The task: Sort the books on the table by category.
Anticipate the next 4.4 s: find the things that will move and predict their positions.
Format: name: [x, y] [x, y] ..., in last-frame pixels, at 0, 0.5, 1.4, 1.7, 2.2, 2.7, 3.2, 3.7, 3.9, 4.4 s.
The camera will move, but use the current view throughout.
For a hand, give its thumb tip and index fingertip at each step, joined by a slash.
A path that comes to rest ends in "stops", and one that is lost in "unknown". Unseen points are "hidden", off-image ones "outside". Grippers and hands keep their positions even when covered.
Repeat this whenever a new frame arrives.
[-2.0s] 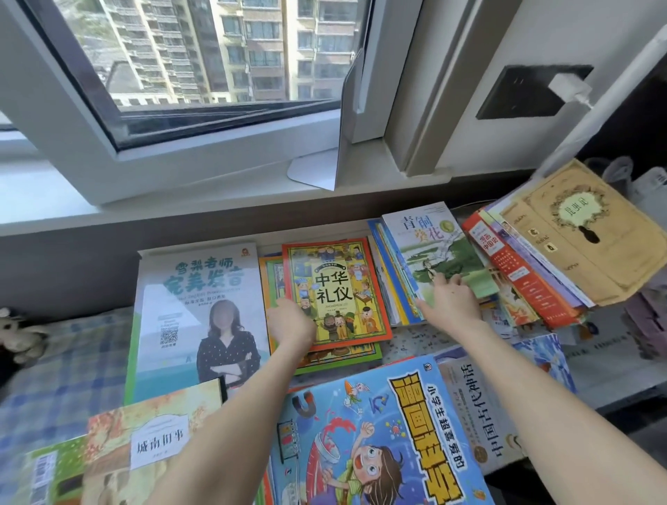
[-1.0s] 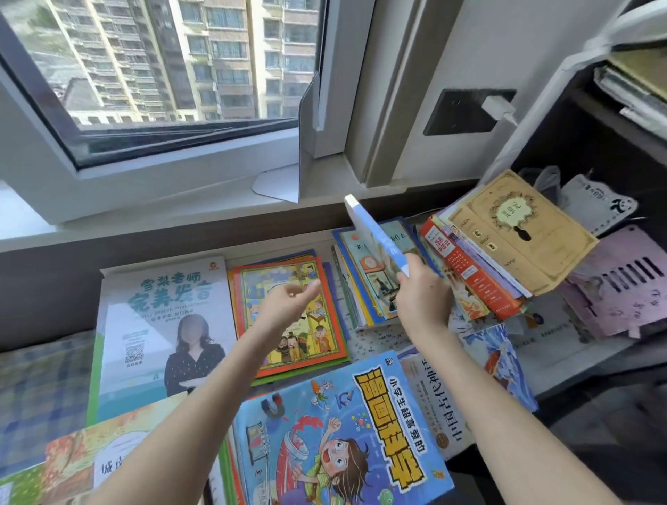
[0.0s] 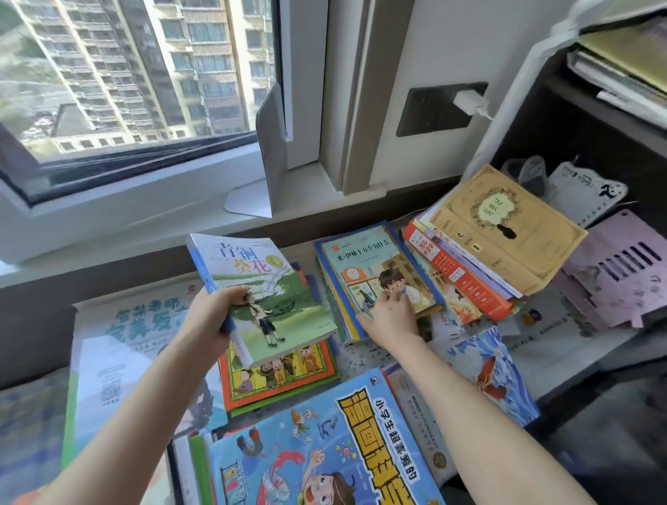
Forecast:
green and white book with blue spine (青铜葵花): [265, 297] [275, 302] [274, 314] [286, 316] [218, 285] [116, 300] [4, 326] [83, 312] [72, 309] [33, 311]
teal book with child and microscope: [377, 275] [388, 277] [376, 281] [315, 294] [285, 326] [201, 322] [113, 339] [160, 337] [155, 331] [129, 334]
blue-bordered yellow book (中国神话): [339, 286] [339, 286] [339, 286] [339, 286] [339, 286] [371, 272] [243, 336] [250, 344] stops
yellow book (国家宝藏): hidden hidden hidden hidden hidden [323, 296] [323, 296] [354, 273] [275, 296] [254, 331]
left hand: [249, 290]/[250, 276] [258, 296]/[262, 282] [257, 305]/[262, 294] [263, 286]/[277, 292] [259, 309]/[259, 303] [169, 314]/[171, 303] [72, 332]/[76, 320] [141, 324]/[141, 314] [131, 321]/[132, 310] [97, 326]/[99, 314]
right hand: [359, 312]/[388, 290] [381, 302]/[386, 306] [390, 308]/[392, 301] [371, 307]/[364, 299] [357, 299]/[372, 283] [371, 300]/[370, 301] [241, 348]/[248, 364] [364, 294]/[365, 293] [305, 307]/[302, 309] [311, 300]/[313, 296]

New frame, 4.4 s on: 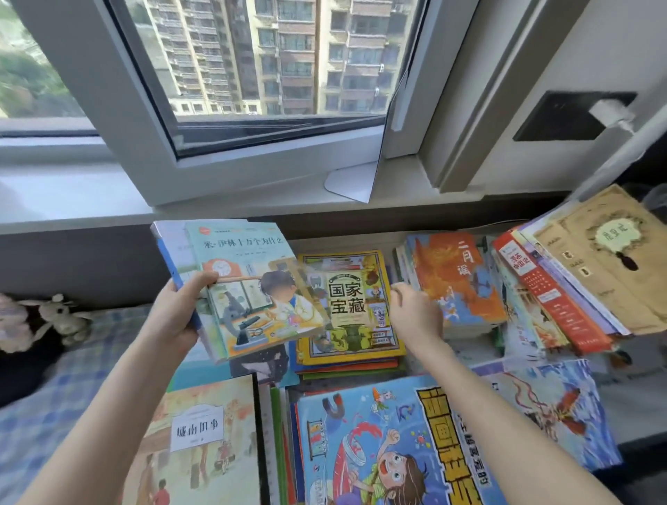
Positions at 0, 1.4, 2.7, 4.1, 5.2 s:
green and white book with blue spine (青铜葵花): [175, 250] [294, 235] [269, 272] [299, 493] outside
teal book with child and microscope: [255, 286] [350, 284] [342, 324] outside outside
orange book (二月谣): [456, 278] [476, 257] [497, 270] hidden hidden
left hand: [218, 273]/[218, 263] [317, 263]/[314, 256] [298, 299]/[302, 297] outside [378, 464]/[332, 365]
right hand: [393, 291]/[393, 287] [462, 297]/[451, 318] [474, 267]/[479, 279] outside [648, 433]/outside

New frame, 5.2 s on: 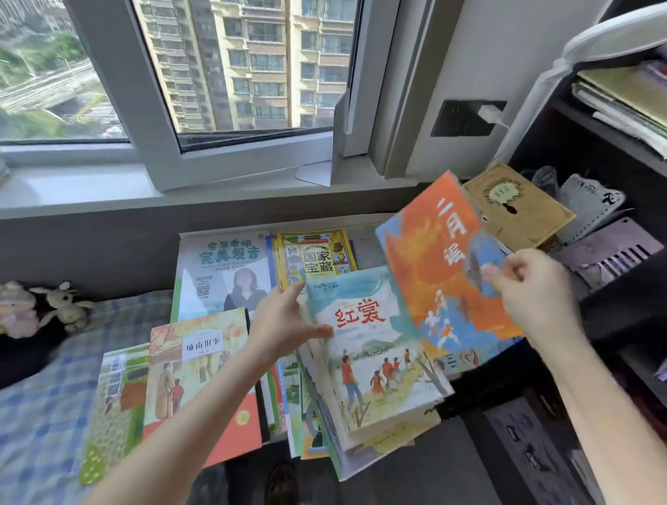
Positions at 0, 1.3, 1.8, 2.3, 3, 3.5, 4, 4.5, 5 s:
green and white book with blue spine (青铜葵花): [292, 401] [292, 401] [292, 401] [292, 401] [292, 401] [292, 401] [292, 401] [292, 401] [299, 359]
teal book with child and microscope: [313, 427] [313, 427] [313, 427] [313, 427] [313, 427] [313, 427] [313, 427] [313, 427] [352, 382]
teal and white book with red title (红裳): [375, 349] [381, 224] [389, 241] [364, 216] [364, 216] hidden hidden hidden hidden
white and green book with tree (小放牛): hidden [359, 330] [359, 330] [403, 308] [367, 246] stops
book with painted alley cover (兄弟俩): hidden hidden hidden [338, 365] [353, 358] [361, 351] [384, 245] [401, 237] [401, 237]
left hand: [337, 326]/[305, 275] [329, 210]/[324, 214] [286, 288]/[284, 304] [325, 273]/[321, 276] [300, 317]/[284, 324] [309, 278]/[302, 287] [308, 226]/[308, 240] [285, 288]/[280, 291] [285, 326]/[273, 322]
right hand: [483, 262]/[498, 273] [404, 230]/[397, 223] [391, 233]/[391, 244] [413, 265]/[408, 267] [415, 234]/[410, 224] [359, 280]/[362, 257] [412, 243]/[406, 240] [421, 228]/[434, 219] [373, 331]/[382, 326]

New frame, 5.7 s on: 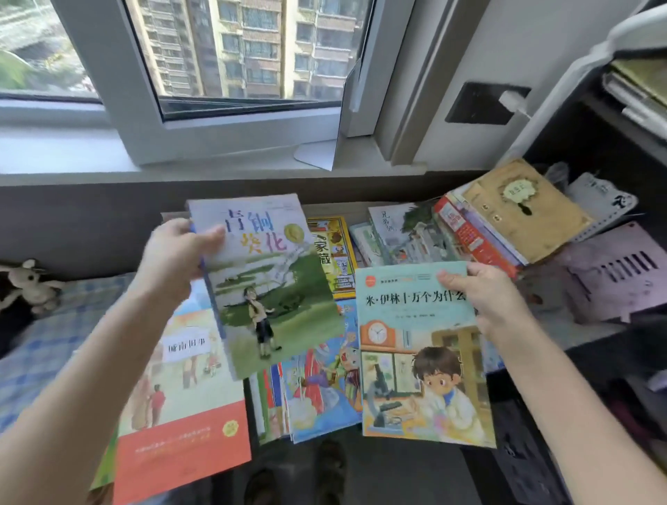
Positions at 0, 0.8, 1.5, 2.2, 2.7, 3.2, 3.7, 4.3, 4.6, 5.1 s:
green and white book with blue spine (青铜葵花): [266, 283] [419, 206] [411, 228] stops
teal book with child and microscope: [422, 354] [370, 355] [372, 354] [335, 349] [332, 352] [288, 318] [287, 321] hidden hidden hidden
book with red figure on blue waves (中国古代神话): [463, 325] [463, 325] [463, 325] [463, 332] [471, 294] [356, 329] [344, 333] [328, 347] stops
ochre and white book (草房子): hidden hidden hidden hidden [475, 321] [475, 321] [475, 321] [475, 321] [462, 312] [474, 316]
left hand: [225, 229]/[226, 234] [311, 222]/[310, 227] [347, 302]/[326, 296] [308, 294]/[293, 286] [303, 289]/[291, 286] [271, 250]/[294, 286] [288, 256]/[303, 276] [296, 265]/[298, 279] [287, 260]/[282, 272] [289, 261]/[285, 274]
right hand: [433, 273]/[434, 274] [444, 219]/[447, 210] [448, 311]/[462, 301] [445, 307]/[439, 308] [463, 266]/[463, 263] [376, 286]/[374, 284] [370, 293]/[365, 292] [450, 320]/[436, 307] [444, 341]/[437, 309] [457, 334]/[456, 308]

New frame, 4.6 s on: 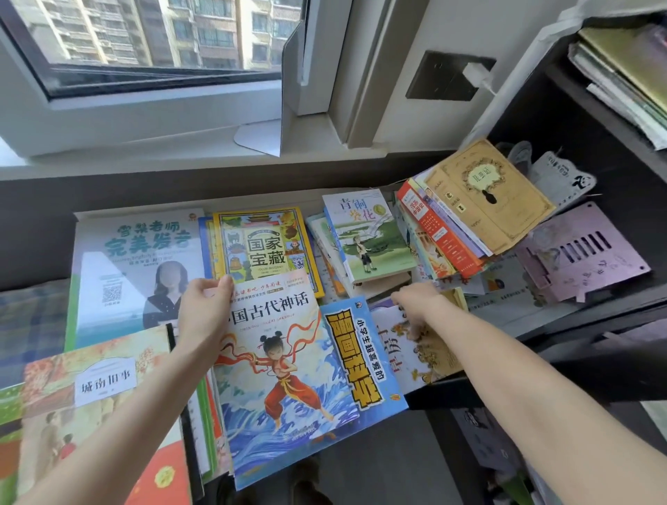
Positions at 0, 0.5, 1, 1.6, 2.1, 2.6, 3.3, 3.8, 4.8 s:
book with red figure on blue waves (中国古代神话): [281, 370] [280, 372] [277, 373] [281, 361] [278, 365] [262, 386] outside stops
ochre and white book (草房子): [422, 342] [433, 353] [441, 233] [357, 222] stops
white book with golden-haired woman (世界经典神话传说): hidden hidden [424, 338] [424, 338] [425, 337] [425, 239] [305, 345] [299, 324] [300, 361]
red book with black-and-white photo: hidden hidden hidden hidden hidden [351, 199] [249, 350] [306, 326] [442, 268]
left hand: [227, 270]/[224, 281] [229, 271]/[227, 284] [233, 277]/[235, 297] [244, 284]/[241, 300] [245, 282]/[240, 298] [242, 277]/[238, 279] [239, 279]/[236, 281] [275, 265]/[270, 278] [254, 322]/[243, 314]
right hand: [409, 340]/[402, 305] [422, 335]/[420, 306] [426, 194]/[424, 194] [408, 312]/[404, 303] [421, 329]/[418, 312] [445, 216]/[443, 197] [328, 310]/[325, 310] [339, 285]/[337, 281] [495, 226]/[491, 250]

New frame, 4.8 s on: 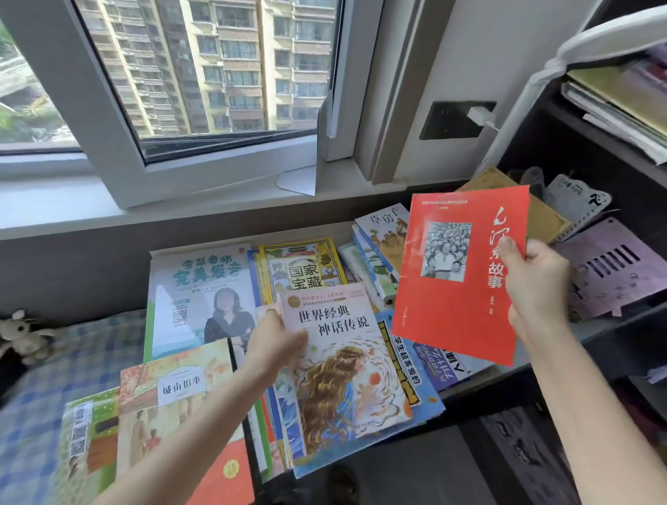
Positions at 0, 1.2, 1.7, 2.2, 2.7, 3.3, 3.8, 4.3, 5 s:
white book with golden-haired woman (世界经典神话传说): [342, 367] [292, 409] [301, 374] [313, 365] stops
red book with black-and-white photo: [461, 273] [346, 375] [381, 359] [438, 251] [467, 340] [452, 359] [455, 353] [452, 359] [458, 335]
small stack of purple books: [450, 364] [450, 364] [450, 364] [450, 364] [450, 364] [450, 364] [450, 364] [432, 321] [412, 273]
left hand: [302, 331]/[292, 325] [291, 295]/[290, 311] [293, 289]/[292, 303] [356, 247]/[345, 251] [361, 250]/[361, 251] [351, 258]/[353, 259] [362, 249]/[363, 251] [339, 248]/[342, 250] [337, 237]/[340, 238]
right hand: [502, 235]/[500, 253] [358, 320]/[355, 333] [398, 305]/[404, 328] [476, 222]/[469, 242] [448, 316]/[451, 318] [429, 334]/[419, 330] [452, 328]/[433, 320] [428, 350]/[414, 321] [450, 327]/[448, 311]

